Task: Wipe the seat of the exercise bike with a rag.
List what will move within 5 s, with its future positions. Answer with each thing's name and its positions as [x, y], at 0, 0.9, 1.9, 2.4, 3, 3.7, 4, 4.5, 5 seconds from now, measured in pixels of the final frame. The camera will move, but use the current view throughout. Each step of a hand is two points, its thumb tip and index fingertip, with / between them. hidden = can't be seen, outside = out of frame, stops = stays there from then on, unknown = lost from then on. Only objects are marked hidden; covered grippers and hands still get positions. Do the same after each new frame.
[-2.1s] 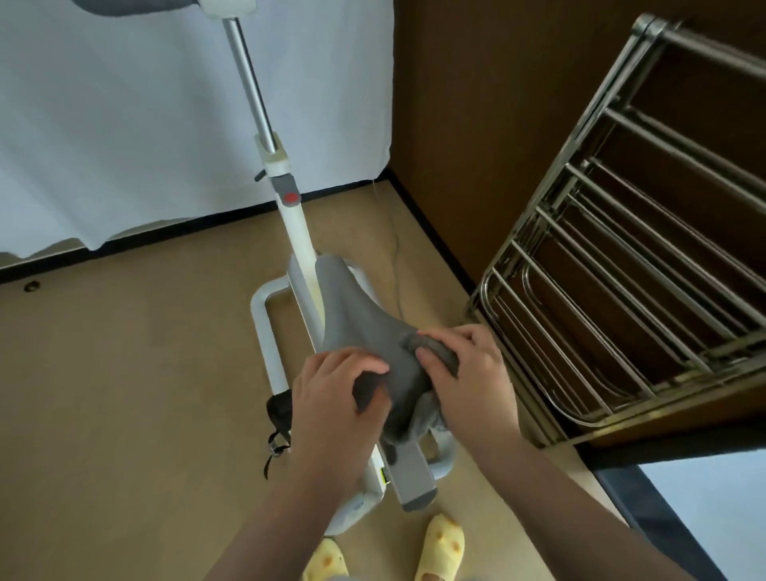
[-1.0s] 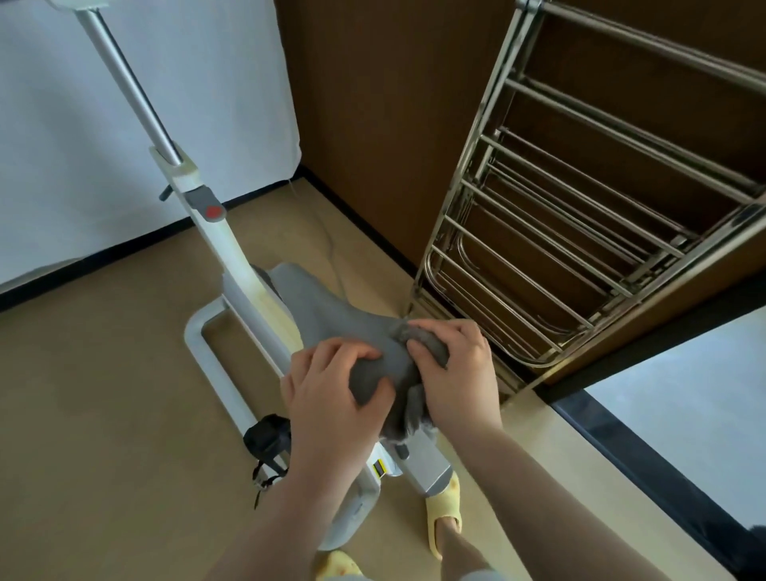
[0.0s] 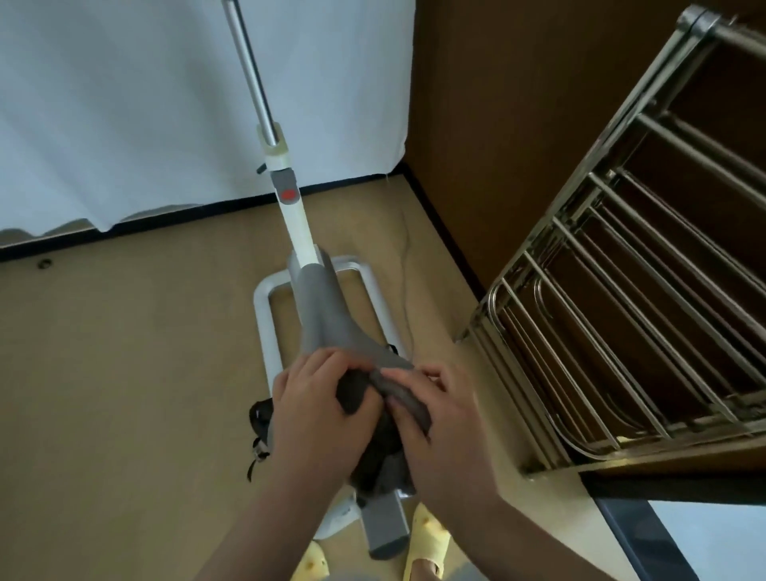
grey rag: [389, 425] [406, 407] [291, 463] [294, 443] [273, 406] [287, 485] [306, 480] [361, 464] [414, 427]
left hand: [372, 385]/[375, 371] [365, 397]/[367, 388] [271, 467]/[277, 427] [249, 454]/[266, 427] [244, 432]/[266, 410] [248, 432]/[263, 420] [260, 446]/[282, 431] [293, 466]/[323, 431] [342, 449]/[367, 413]
right hand: [389, 393]/[378, 369] [388, 368]/[374, 350] [292, 461]/[282, 441] [292, 436]/[293, 415] [261, 374]/[266, 361] [302, 471]/[295, 448] [315, 459]/[320, 432] [366, 438]/[357, 421] [420, 406]/[420, 380]

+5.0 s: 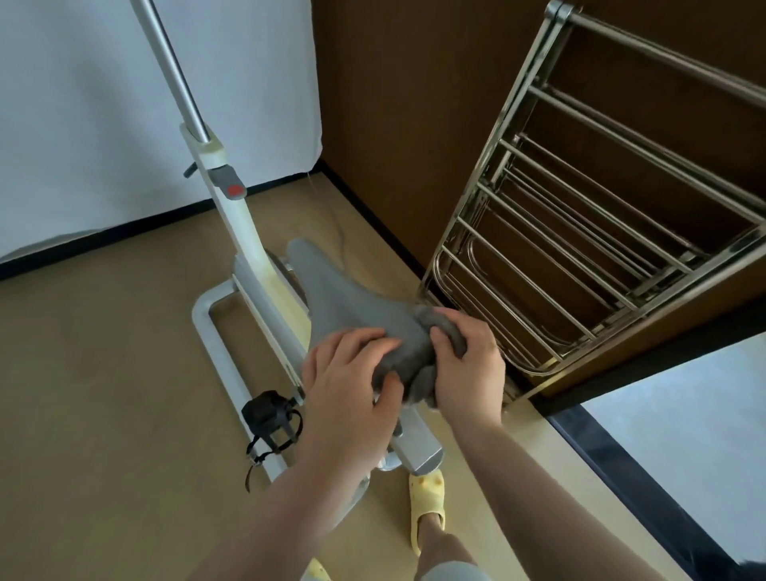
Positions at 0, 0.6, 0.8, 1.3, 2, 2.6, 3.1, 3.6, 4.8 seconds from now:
grey rag: [436, 347] [415, 329] [411, 318] [389, 301] [358, 298] [358, 303] [365, 339] [385, 372] [429, 326]
left hand: [390, 372]/[396, 344] [384, 319]/[392, 306] [376, 312]/[383, 304] [365, 315]/[361, 312] [361, 318]/[365, 313] [333, 347]/[326, 332] [312, 363]/[316, 352] [340, 384]/[345, 358] [407, 309]/[409, 294]
right hand: [436, 329]/[431, 308] [410, 305]/[394, 296] [401, 295]/[385, 287] [369, 285]/[360, 281] [341, 285]/[329, 279] [330, 288]/[322, 283] [342, 325]/[333, 311] [393, 357]/[387, 330] [426, 318]/[419, 299]

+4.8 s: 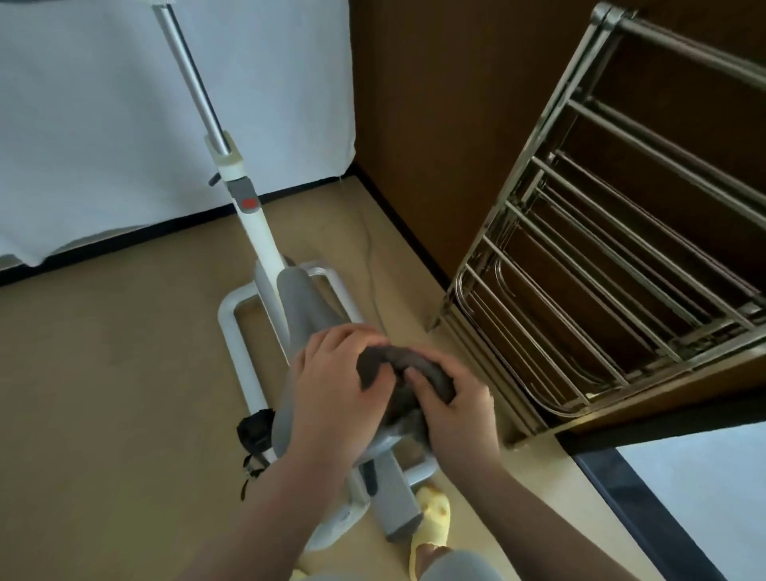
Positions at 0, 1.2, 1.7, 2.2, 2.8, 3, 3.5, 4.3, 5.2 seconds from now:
grey rag: [409, 383] [360, 336] [327, 362] [325, 349] [314, 404] [288, 443] [346, 450] [388, 380] [329, 320]
left hand: [386, 361]/[392, 344] [318, 365]/[310, 345] [309, 369]/[305, 356] [290, 403]/[286, 386] [277, 421]/[284, 404] [262, 444]/[282, 416] [270, 446]/[286, 419] [352, 379]/[354, 350] [306, 366]/[301, 343]
right hand: [409, 373]/[400, 353] [346, 325]/[348, 315] [324, 351]/[305, 334] [318, 329]/[322, 319] [314, 410]/[313, 383] [283, 459]/[286, 422] [343, 454]/[352, 417] [390, 376]/[389, 354] [327, 320]/[319, 314]

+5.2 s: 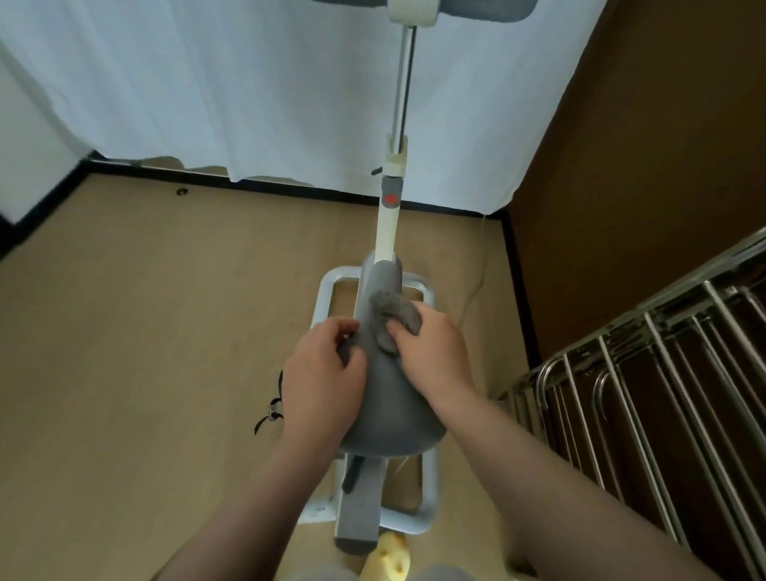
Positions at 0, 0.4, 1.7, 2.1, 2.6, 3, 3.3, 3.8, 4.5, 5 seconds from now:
grey rag: [394, 319] [358, 317] [420, 320] [417, 341] [413, 389] [424, 414] [444, 432] [454, 406] [425, 350] [388, 336]
left hand: [353, 344]/[360, 324] [356, 346]/[360, 326] [367, 336]/[378, 323] [369, 362]/[382, 350] [366, 392]/[386, 386] [372, 396]/[395, 387] [373, 398]/[396, 387] [380, 390]/[397, 386] [367, 365]/[374, 349] [330, 378]/[336, 357]
right hand: [392, 317]/[389, 310] [370, 316]/[366, 284] [407, 327]/[420, 297] [403, 343]/[412, 324] [404, 388]/[423, 364] [415, 407]/[427, 394] [431, 418]/[444, 411] [439, 400]/[438, 407] [411, 343]/[410, 349] [383, 342]/[384, 325]

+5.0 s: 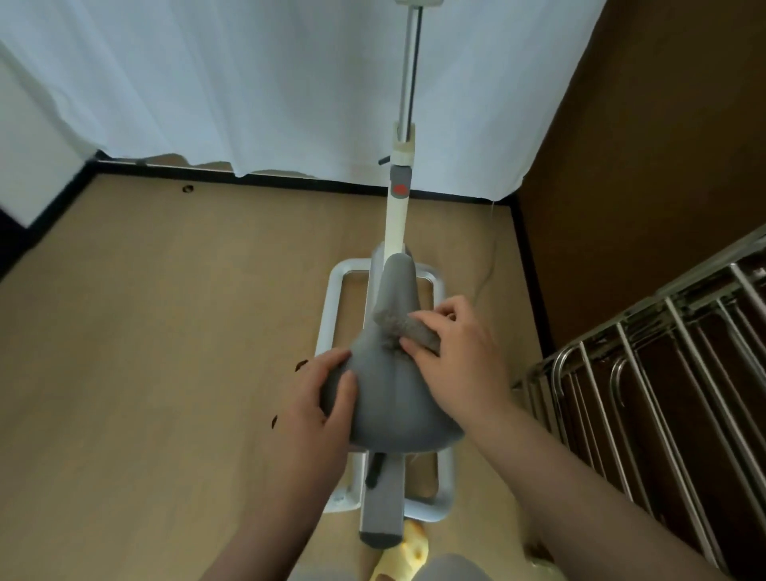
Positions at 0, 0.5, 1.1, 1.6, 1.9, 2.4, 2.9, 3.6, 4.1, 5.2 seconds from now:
grey rag: [407, 331] [349, 328] [336, 338] [350, 372] [324, 369] [323, 372] [331, 375] [322, 386] [318, 377] [314, 362]
left hand: [350, 375]/[355, 354] [327, 387]/[327, 364] [299, 397]/[320, 377] [299, 389]/[319, 372] [299, 388]/[318, 373] [296, 384]/[315, 380] [295, 388]/[315, 378] [285, 368]/[301, 357] [293, 383]/[323, 374] [299, 370]/[312, 375]
right hand: [402, 336]/[403, 319] [346, 327]/[349, 312] [327, 342]/[340, 336] [342, 382]/[361, 359] [316, 362]/[341, 347] [316, 364]/[328, 354] [322, 377]/[334, 356] [292, 407]/[322, 356] [282, 402]/[317, 338] [284, 372]/[312, 345]

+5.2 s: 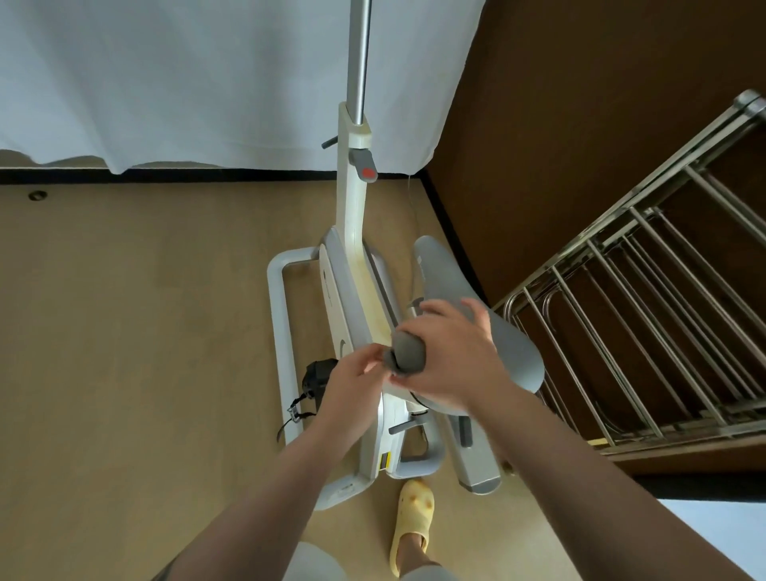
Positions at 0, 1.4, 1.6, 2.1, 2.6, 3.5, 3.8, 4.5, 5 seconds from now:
grey rag: [407, 352] [475, 391] [538, 397] [552, 369] [534, 325] [474, 284] [469, 260] [431, 263] [414, 263]
left hand: [385, 365]/[407, 365] [432, 364]/[459, 354] [459, 370]/[478, 359] [485, 359]/[497, 341] [475, 333]/[477, 310] [470, 324]/[448, 289] [461, 297]/[443, 286] [456, 308]/[440, 302] [474, 327]/[444, 328]
right hand: [383, 370]/[394, 338] [461, 399]/[498, 367] [516, 389]/[560, 374] [519, 366]/[548, 339] [519, 320]/[522, 312] [462, 288]/[469, 273] [455, 263]/[461, 252] [430, 279]/[418, 261] [419, 284]/[410, 269]

